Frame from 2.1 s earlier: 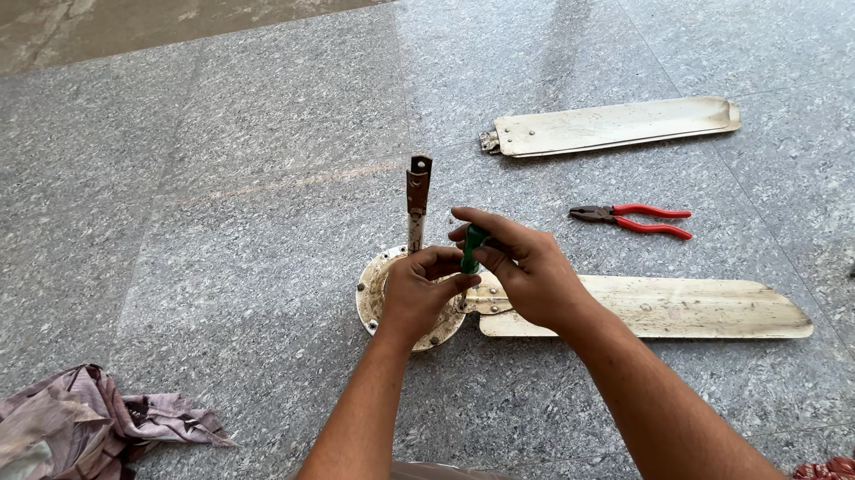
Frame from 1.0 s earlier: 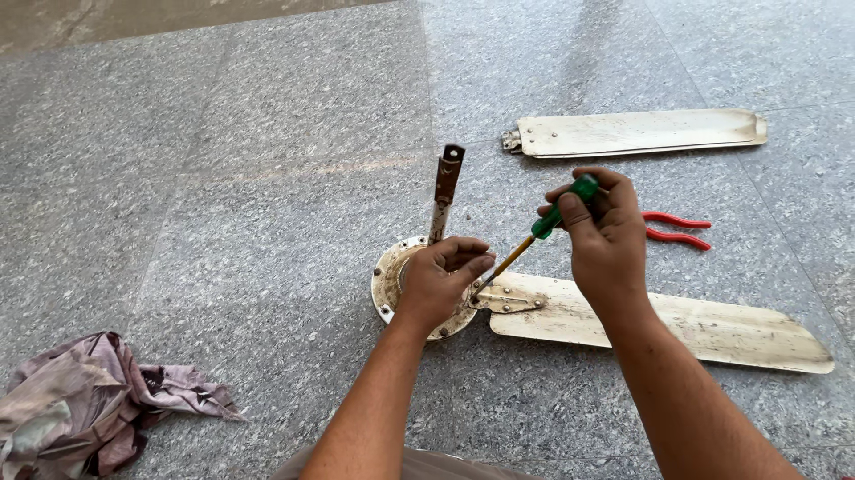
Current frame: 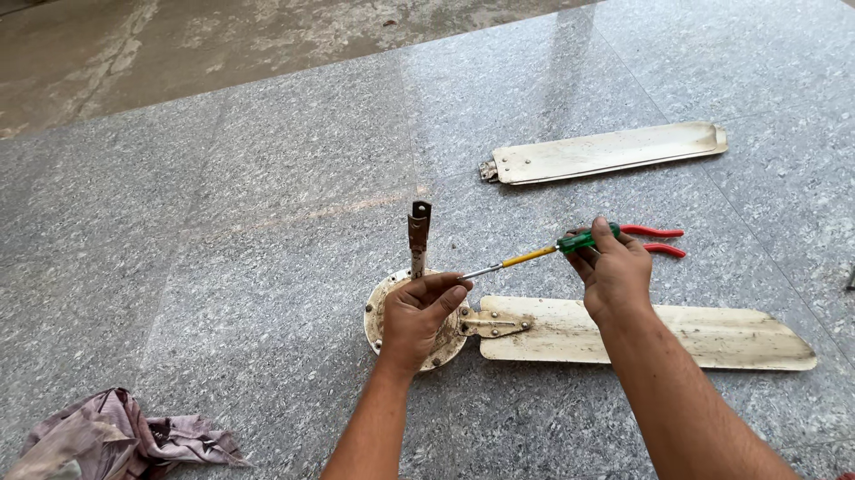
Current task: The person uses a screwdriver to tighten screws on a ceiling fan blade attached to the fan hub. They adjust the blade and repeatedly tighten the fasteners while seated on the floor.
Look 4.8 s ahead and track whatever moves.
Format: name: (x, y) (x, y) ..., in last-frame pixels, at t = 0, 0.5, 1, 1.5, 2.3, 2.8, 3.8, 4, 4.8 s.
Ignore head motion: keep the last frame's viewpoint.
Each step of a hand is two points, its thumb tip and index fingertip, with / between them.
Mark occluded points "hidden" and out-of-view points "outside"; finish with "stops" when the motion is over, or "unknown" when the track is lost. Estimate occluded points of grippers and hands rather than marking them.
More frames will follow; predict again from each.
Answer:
green-handled screwdriver: (548, 249) (550, 250) (543, 251) (549, 245) (599, 232) (622, 223) (609, 240) (611, 242) (609, 268)
left hand: (460, 293)/(461, 281) (449, 283)/(454, 277) (454, 282)/(457, 275) (451, 281)/(454, 270) (498, 251)/(501, 251) (532, 234)/(536, 236) (542, 245)/(525, 243) (545, 246)/(523, 237) (506, 269)/(487, 249)
right hand: (601, 221)/(600, 229) (611, 222)/(612, 230) (600, 221)/(603, 230) (608, 218)/(611, 228) (652, 208)/(651, 220) (671, 210)/(665, 218) (646, 247)/(671, 240) (645, 245)/(669, 235) (540, 245)/(553, 220)

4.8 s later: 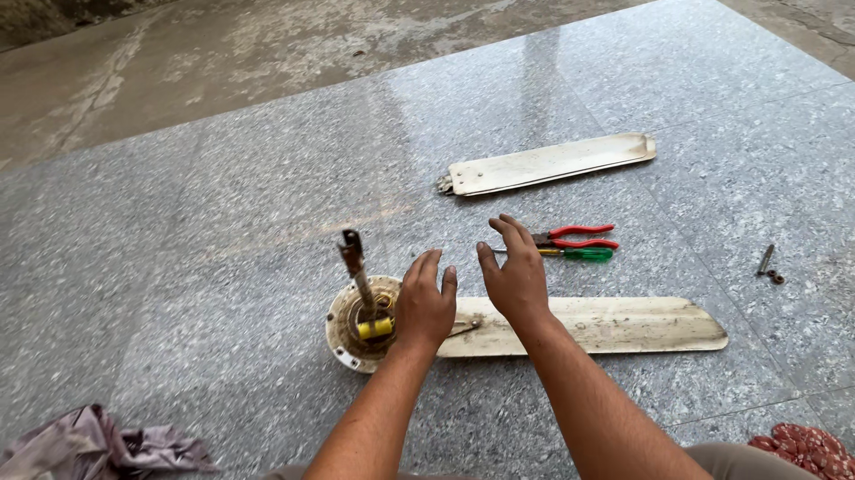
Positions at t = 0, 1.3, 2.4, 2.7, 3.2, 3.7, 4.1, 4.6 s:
small dark screw: hidden hidden (421, 288) (438, 274) (521, 244) (623, 231) (736, 237) outside
left hand: (451, 268)/(436, 251) (399, 315)/(398, 303) (409, 300)/(410, 293) (424, 286)/(429, 275) (513, 258)/(527, 250) (628, 241)/(645, 238) (754, 245)/(771, 247) outside
right hand: (481, 244)/(492, 221) (414, 337)/(418, 326) (421, 292)/(417, 285) (439, 283)/(434, 272) (535, 254)/(529, 242) (654, 244)/(645, 230) (784, 252)/(775, 238) outside

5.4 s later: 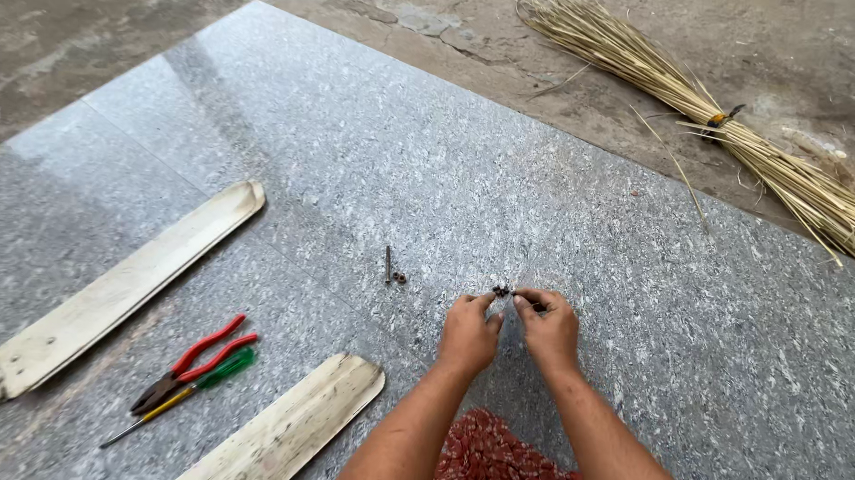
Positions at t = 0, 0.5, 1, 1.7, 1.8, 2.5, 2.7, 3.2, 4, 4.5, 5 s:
left hand: (499, 315)/(490, 296) (504, 307)/(495, 280) (503, 308)/(492, 280) (398, 293)/(384, 267) (396, 295)/(385, 266) (381, 319)/(361, 284) (351, 332)/(329, 297) (218, 399)/(192, 364) outside outside outside
right hand: (518, 299)/(521, 293) (521, 296)/(523, 278) (516, 293)/(521, 277) (419, 308)/(420, 278) (417, 305)/(417, 275) (391, 321)/(397, 282) (364, 328)/(370, 287) (228, 391)/(230, 338) outside outside outside

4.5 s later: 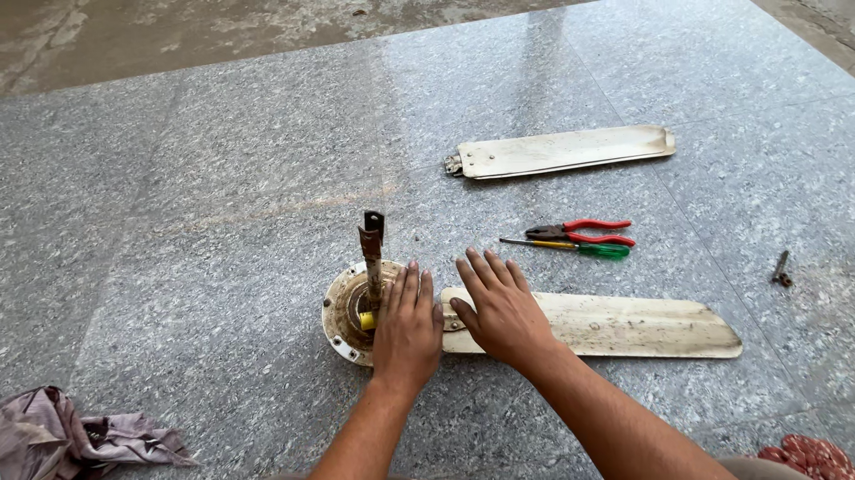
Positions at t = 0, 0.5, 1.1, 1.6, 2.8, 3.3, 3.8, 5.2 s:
green-handled screwdriver: (568, 245) (568, 245) (568, 245) (568, 245) (543, 252) (526, 242) (514, 237) (454, 278)
left hand: (440, 302)/(424, 271) (416, 304)/(423, 267) (486, 273)/(477, 244) (525, 259)/(519, 233) (502, 258)/(506, 255) (476, 252)/(479, 248) (503, 250)/(499, 245) (418, 280)/(438, 271)
right hand: (455, 301)/(464, 260) (465, 299)/(473, 262) (500, 273)/(513, 241) (538, 254)/(557, 231) (560, 245)/(587, 218) (580, 218)/(574, 216) (567, 209)/(548, 217) (502, 267)/(490, 256)

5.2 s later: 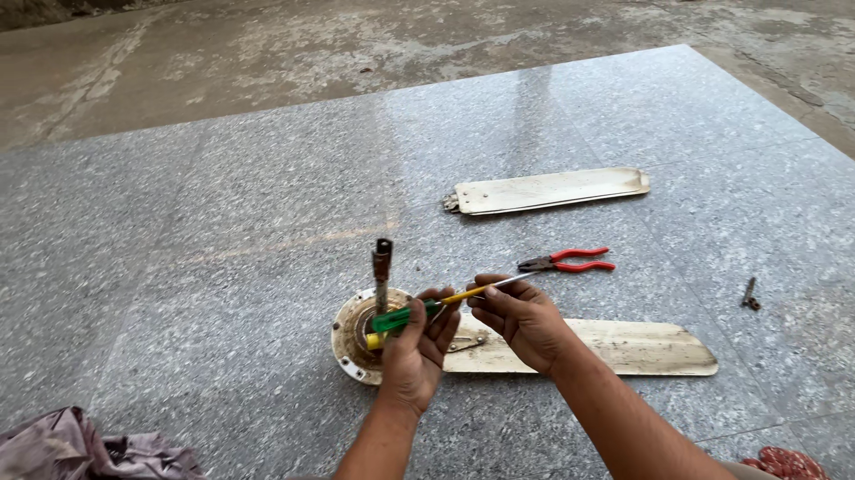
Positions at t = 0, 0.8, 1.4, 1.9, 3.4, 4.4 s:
green-handled screwdriver: (449, 300) (447, 308) (472, 280) (484, 274) (458, 290) (443, 286)
left hand: (417, 302)/(434, 294) (467, 314)/(457, 287) (448, 305)/(444, 288) (434, 306)/(435, 287) (401, 300)/(396, 304) (436, 302)/(427, 283)
right hand: (493, 290)/(482, 281) (469, 313)/(459, 282) (498, 274)/(493, 255) (518, 259)/(518, 251) (458, 283)/(471, 275) (435, 288)/(440, 277)

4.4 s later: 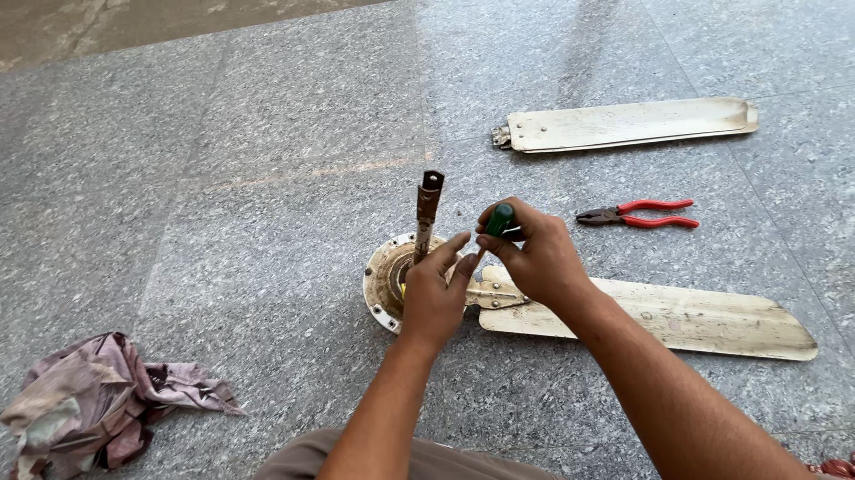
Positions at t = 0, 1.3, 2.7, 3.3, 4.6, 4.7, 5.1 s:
green-handled screwdriver: (489, 237) (485, 237) (479, 227) stops
left hand: (479, 255)/(468, 233) (483, 250)/(488, 236) (477, 239)/(479, 224) stops
right hand: (478, 240)/(484, 227) (475, 243)/(474, 225) (482, 221)/(481, 189) (485, 218)/(489, 191) (483, 218)/(476, 186) (488, 216)/(479, 185) (494, 212)/(485, 184)

